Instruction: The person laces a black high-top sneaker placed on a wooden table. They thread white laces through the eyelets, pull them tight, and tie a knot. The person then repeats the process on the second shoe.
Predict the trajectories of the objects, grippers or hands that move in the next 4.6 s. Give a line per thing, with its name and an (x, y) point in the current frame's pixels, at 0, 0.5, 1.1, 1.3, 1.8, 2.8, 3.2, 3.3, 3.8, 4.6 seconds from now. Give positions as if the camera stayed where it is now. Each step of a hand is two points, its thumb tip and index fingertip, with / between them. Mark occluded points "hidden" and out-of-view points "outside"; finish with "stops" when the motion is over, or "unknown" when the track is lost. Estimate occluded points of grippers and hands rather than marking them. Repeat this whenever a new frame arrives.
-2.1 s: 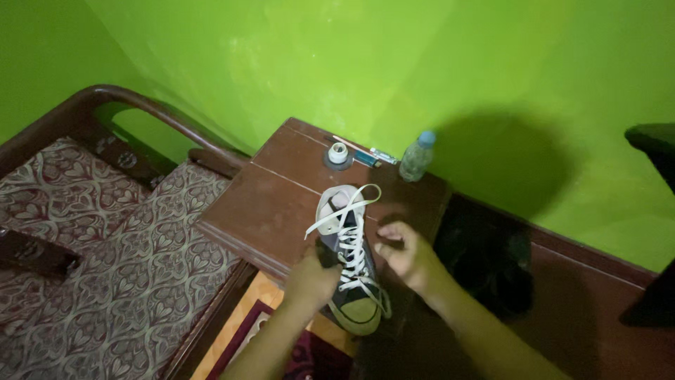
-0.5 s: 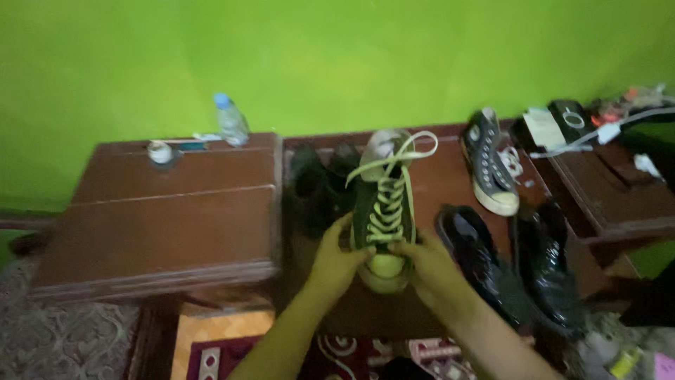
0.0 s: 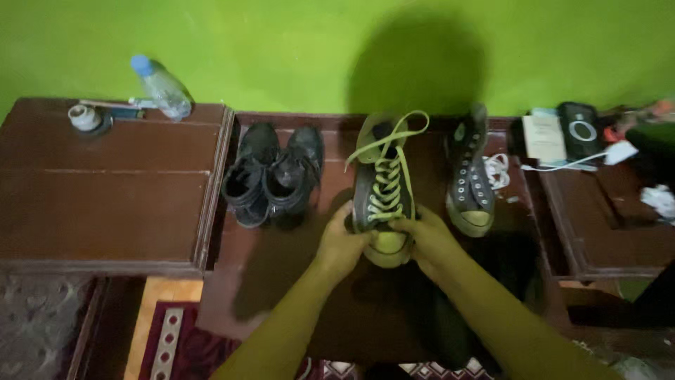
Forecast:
black high-top sneaker with white laces: (384, 192) (393, 180) (387, 178) (381, 159) stops
black high-top sneaker with empty eyelets: (470, 177) (470, 177) (470, 177) (470, 177) (503, 166) (510, 155) (409, 152) (357, 161) (143, 210) (110, 198)
white shoelace: (497, 171) (497, 171) (497, 171) (497, 171) (534, 162) (538, 169) (444, 169) (396, 171) (208, 209) (189, 201)
left hand: (377, 233)/(362, 198) (380, 221)/(365, 199) (382, 212)/(370, 190) (430, 190)/(426, 169) (534, 195)/(488, 170) (525, 224)/(483, 149) (423, 240)/(368, 153) (378, 249)/(316, 170) (199, 275)/(116, 234) (188, 243)/(112, 220)
right hand: (395, 222)/(392, 205) (397, 208)/(396, 199) (398, 201)/(411, 182) (466, 174)/(470, 161) (522, 180)/(544, 158) (520, 181)/(528, 165) (427, 184)/(428, 165) (383, 191)/(385, 171) (196, 221)/(201, 202) (189, 202)/(192, 193)

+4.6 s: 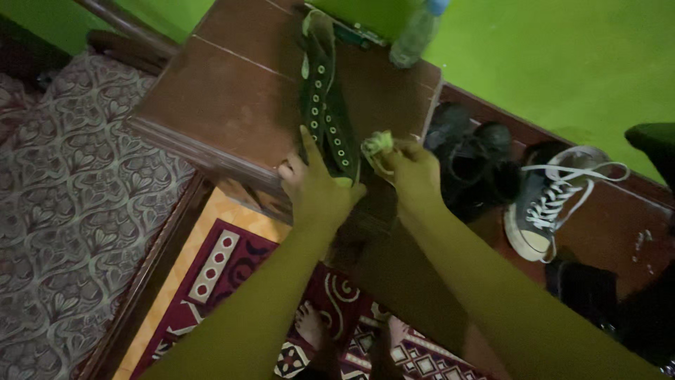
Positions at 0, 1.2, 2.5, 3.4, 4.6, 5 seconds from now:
black high-top sneaker with empty eyelets: (326, 111) (346, 230) stops
white shoelace: (378, 148) (382, 246) (268, 181) (348, 311) (369, 223) (292, 326)
left hand: (362, 193)/(300, 132) (279, 281)/(200, 188) (126, 122)/(205, 118) (198, 232)/(191, 244) (230, 306)/(218, 304) (224, 304)/(218, 310)
right hand: (387, 151)/(384, 140) (491, 182)/(458, 191) (330, 207)/(325, 206) (535, 127)/(467, 71) (546, 79)/(520, 80) (515, 100)/(489, 105)

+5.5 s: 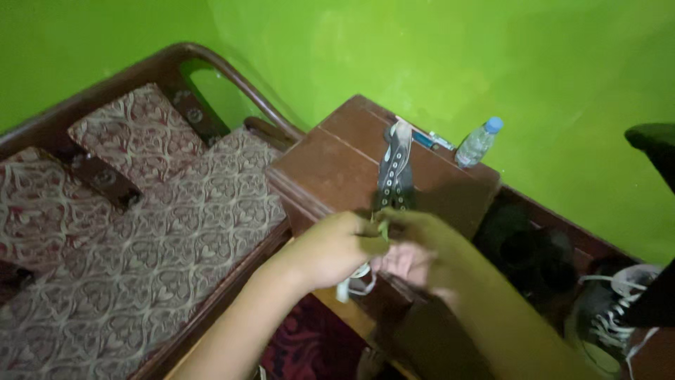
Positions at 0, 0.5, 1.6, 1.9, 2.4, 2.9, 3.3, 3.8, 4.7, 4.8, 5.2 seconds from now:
black high-top sneaker with empty eyelets: (395, 177) (395, 177) (395, 177) (395, 177) (395, 177) (395, 177) (406, 178) (406, 177) (413, 172) (413, 173) (416, 167)
white shoelace: (369, 259) (410, 212) (428, 211) (435, 240) (419, 245) (420, 251) (408, 249) (410, 257) (410, 261) (409, 258) (392, 253)
left hand: (385, 248)/(375, 265) (392, 234)/(388, 250) (395, 234)/(381, 242) (374, 263)/(369, 272) (341, 255)/(334, 260) (373, 220)/(377, 217) (383, 233)/(384, 231) (392, 239)/(390, 233) stops
right hand: (398, 222)/(396, 230) (445, 186)/(447, 219) (539, 152)/(530, 152) (562, 173)/(552, 172) (500, 195)/(488, 192) (467, 217)/(458, 225) (422, 224)/(419, 225) (411, 239)/(410, 237) (401, 241)/(401, 244) (400, 239)/(401, 240) (395, 231)/(396, 222)

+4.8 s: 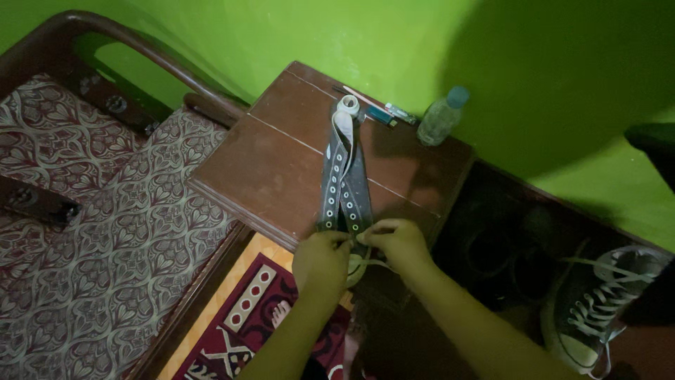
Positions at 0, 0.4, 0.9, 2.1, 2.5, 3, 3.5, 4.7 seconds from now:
black high-top sneaker with empty eyelets: (345, 194) (344, 191) (339, 188) (350, 175) (340, 172) (365, 168) (353, 177) (327, 198)
white shoelace: (373, 261) (352, 265) (352, 267) (378, 236) (376, 210) (365, 212) (336, 216) (332, 241)
left hand: (350, 243)/(348, 237) (348, 242)/(347, 240) (345, 237)/(345, 233) (348, 248)/(316, 219) (357, 245)/(335, 217) (342, 256)/(321, 222) (339, 229)/(320, 205) (320, 246)/(308, 237)
right hand: (362, 239)/(364, 238) (350, 241)/(350, 229) (353, 237)/(349, 230) (382, 161)/(375, 159) (385, 168)/(388, 166) (390, 216)/(388, 211) (356, 224)/(350, 217) (336, 166)/(332, 176)

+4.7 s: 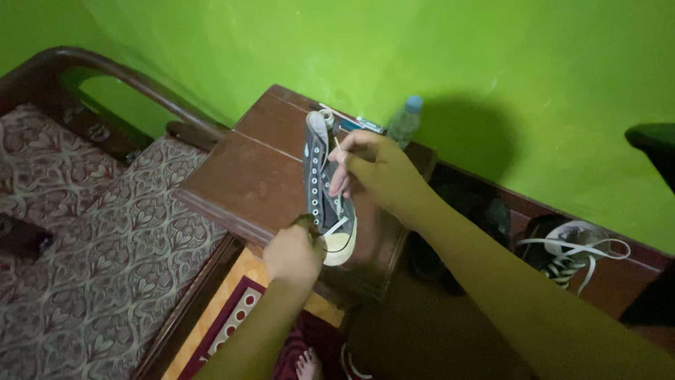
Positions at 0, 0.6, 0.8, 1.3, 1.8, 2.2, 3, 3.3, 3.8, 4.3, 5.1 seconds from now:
black high-top sneaker with empty eyelets: (329, 192) (337, 193) (337, 193) (331, 185) (334, 189) (336, 190) (338, 188) (341, 189) (342, 176) (335, 192) (335, 192)
white shoelace: (337, 220) (342, 224) (344, 225) (363, 237) (370, 232) (375, 198) (368, 201) (376, 229) (382, 223) (397, 196) (375, 203)
left hand: (323, 239)/(312, 232) (315, 239)/(300, 240) (312, 258)/(295, 230) (364, 247)/(326, 196) (359, 252)/(323, 203) (354, 252)/(326, 204) (352, 252)/(327, 203) (354, 252)/(331, 201) (382, 230)/(361, 179) (335, 210)/(339, 199) (315, 243)/(318, 250)
right hand: (339, 153)/(335, 162) (348, 159)/(344, 157) (371, 202)/(365, 187) (352, 216)/(362, 226) (378, 228)/(382, 235) (387, 162)/(389, 167) (388, 197)/(378, 213) (380, 228)/(389, 242) (375, 187)/(383, 199) (438, 166)/(441, 166) (337, 253)/(327, 227)

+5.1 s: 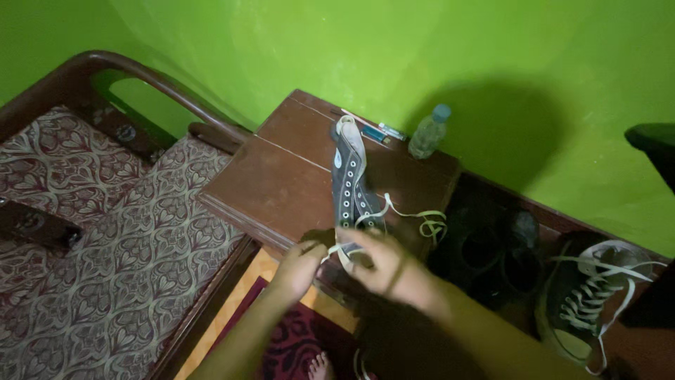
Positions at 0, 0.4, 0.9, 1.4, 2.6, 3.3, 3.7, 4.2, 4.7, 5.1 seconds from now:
black high-top sneaker with empty eyelets: (353, 195) (353, 195) (353, 195) (353, 195) (353, 195) (362, 195) stops
white shoelace: (390, 211) (384, 209) (382, 210) (349, 236) (377, 220) (389, 214) (389, 213) (388, 214) (390, 213) (389, 218)
left hand: (328, 250)/(331, 257) (313, 252)/(332, 276) (335, 251)/(336, 270) (308, 284)/(312, 301) (332, 238)/(337, 233) (344, 238)/(340, 236) (347, 239)/(336, 236) (345, 234)/(342, 231) (349, 239)/(343, 235) (356, 234)/(330, 235)
right hand: (351, 263)/(342, 235) (320, 279)/(318, 275) (344, 219)/(333, 243) (396, 168)/(393, 168) (363, 240)/(362, 240) (359, 248)/(357, 246) (357, 248)/(357, 243) (360, 248)/(353, 235) (358, 249)/(354, 243) (358, 248)/(354, 247)

